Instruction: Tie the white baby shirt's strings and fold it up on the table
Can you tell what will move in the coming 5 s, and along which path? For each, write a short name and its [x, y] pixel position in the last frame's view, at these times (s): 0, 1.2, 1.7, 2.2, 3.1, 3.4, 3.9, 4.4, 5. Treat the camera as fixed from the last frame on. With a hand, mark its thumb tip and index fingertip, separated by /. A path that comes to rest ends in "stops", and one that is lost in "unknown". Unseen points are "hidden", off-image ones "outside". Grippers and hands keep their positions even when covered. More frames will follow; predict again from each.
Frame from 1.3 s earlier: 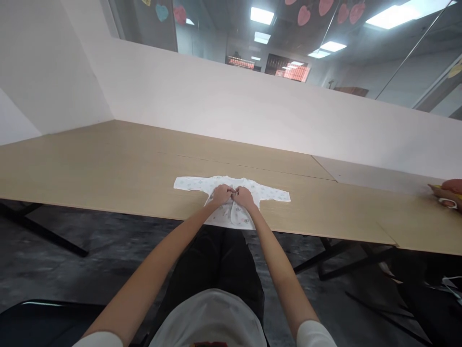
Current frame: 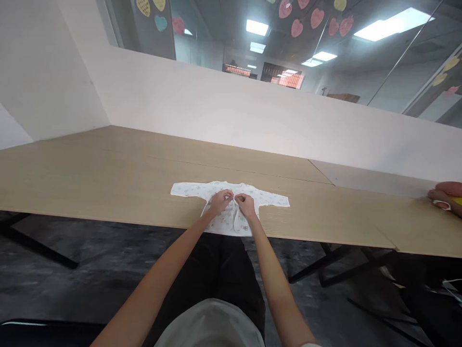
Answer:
left hand: [231, 197]/[234, 197] [229, 198]/[234, 196] [232, 197]/[235, 197] [228, 198]/[232, 198] [226, 208]/[232, 208] [232, 212]/[233, 211] stops
right hand: [236, 198]/[233, 198] [235, 200]/[232, 200] [235, 201]/[232, 202] [237, 201]/[234, 200] [234, 210]/[231, 204] [238, 211]/[236, 206] stops

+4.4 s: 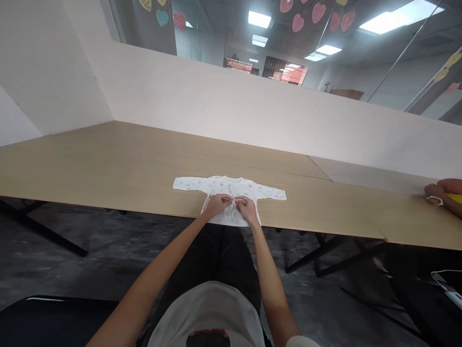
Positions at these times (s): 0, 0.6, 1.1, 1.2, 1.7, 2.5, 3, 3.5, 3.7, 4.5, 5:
white patterned baby shirt: [230, 200] [230, 199] [229, 200] [229, 200] [230, 200] [231, 195] [233, 168] [232, 193] stops
left hand: [231, 201]/[233, 201] [233, 202]/[234, 201] [230, 204]/[234, 200] [229, 204]/[234, 200] [229, 205]/[230, 204] [207, 173]/[205, 171] [201, 155]/[198, 156] [186, 195]/[191, 191] [178, 191]/[184, 189] [179, 186]/[178, 183] [179, 185]/[177, 180]
right hand: [238, 203]/[234, 200] [236, 205]/[234, 201] [236, 205]/[234, 201] [236, 205]/[234, 202] [236, 205]/[232, 204] [259, 178]/[261, 178] [265, 165]/[270, 167] [275, 208]/[272, 206] [283, 207]/[279, 203] [288, 203]/[289, 201] [250, 178]/[248, 172]

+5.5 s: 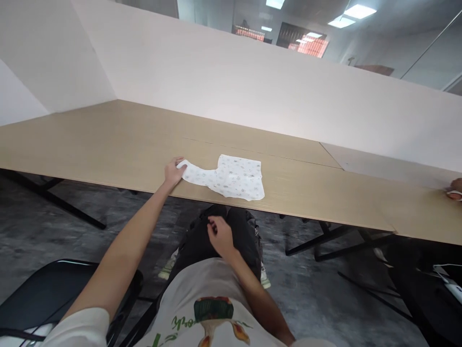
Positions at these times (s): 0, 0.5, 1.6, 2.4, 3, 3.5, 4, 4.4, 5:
white patterned baby shirt: [239, 178] [239, 178] [237, 178] [235, 179] [235, 179] [235, 179] [234, 179] [243, 152] [235, 175]
left hand: [187, 166]/[185, 158] [248, 180]/[251, 172] [213, 174]/[216, 174] [215, 166]/[216, 166] [212, 163]/[213, 164] [205, 160]/[209, 162] [216, 167]/[215, 166] [219, 132]/[216, 135] [220, 143]/[217, 143]
right hand: [210, 225]/[206, 218] [208, 252]/[205, 249] [271, 187]/[266, 185] [256, 173]/[255, 172] [258, 171]/[257, 171] unknown

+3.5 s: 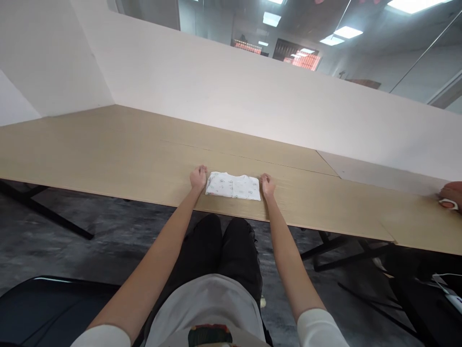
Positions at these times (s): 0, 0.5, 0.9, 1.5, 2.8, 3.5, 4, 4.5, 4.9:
white patterned baby shirt: [233, 187] [233, 187] [243, 160] [234, 183] [233, 192] stops
left hand: [203, 168]/[208, 169] [214, 174]/[213, 173] [218, 140]/[215, 143] [219, 150]/[216, 150] [234, 176]/[234, 177] [235, 175]/[236, 177] [236, 174]/[237, 178] [237, 179]/[235, 181] [237, 183]/[236, 184]

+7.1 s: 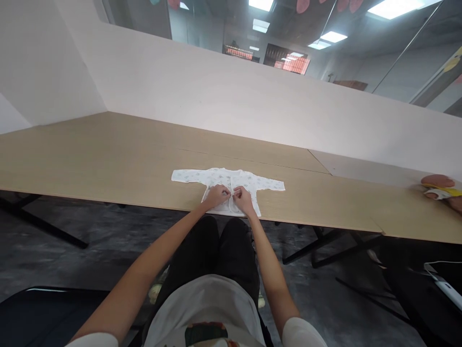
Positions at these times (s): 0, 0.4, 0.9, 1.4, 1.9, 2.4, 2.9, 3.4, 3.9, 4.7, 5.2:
left hand: [229, 195]/[230, 196] [230, 195]/[232, 196] [231, 194]/[232, 195] [227, 191]/[231, 190] [223, 191]/[228, 188] [228, 194]/[230, 189] [231, 177]/[233, 176] stops
right hand: [235, 196]/[234, 192] [236, 196]/[236, 192] [234, 192]/[234, 191] [231, 194]/[232, 191] [240, 189]/[238, 186] [237, 179]/[234, 180] [236, 179]/[234, 177] [236, 179]/[234, 177] [237, 175]/[233, 178] [234, 179]/[233, 179] [234, 178]/[232, 178]

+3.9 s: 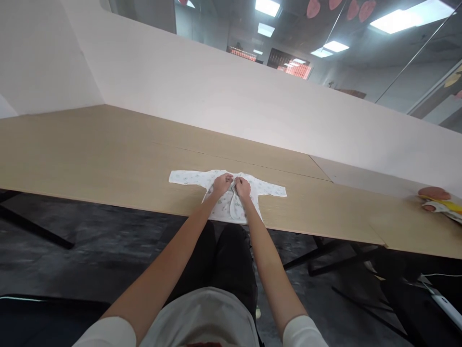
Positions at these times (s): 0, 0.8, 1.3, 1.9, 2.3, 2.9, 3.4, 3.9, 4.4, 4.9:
left hand: [231, 180]/[233, 178] [231, 182]/[234, 182] [231, 180]/[233, 181] [229, 179]/[230, 180] [227, 185]/[230, 188] stops
right hand: [238, 179]/[233, 182] [235, 183]/[233, 183] [234, 182]/[233, 182] [236, 183]/[234, 182] [234, 183]/[232, 184] [236, 188]/[234, 189] stops

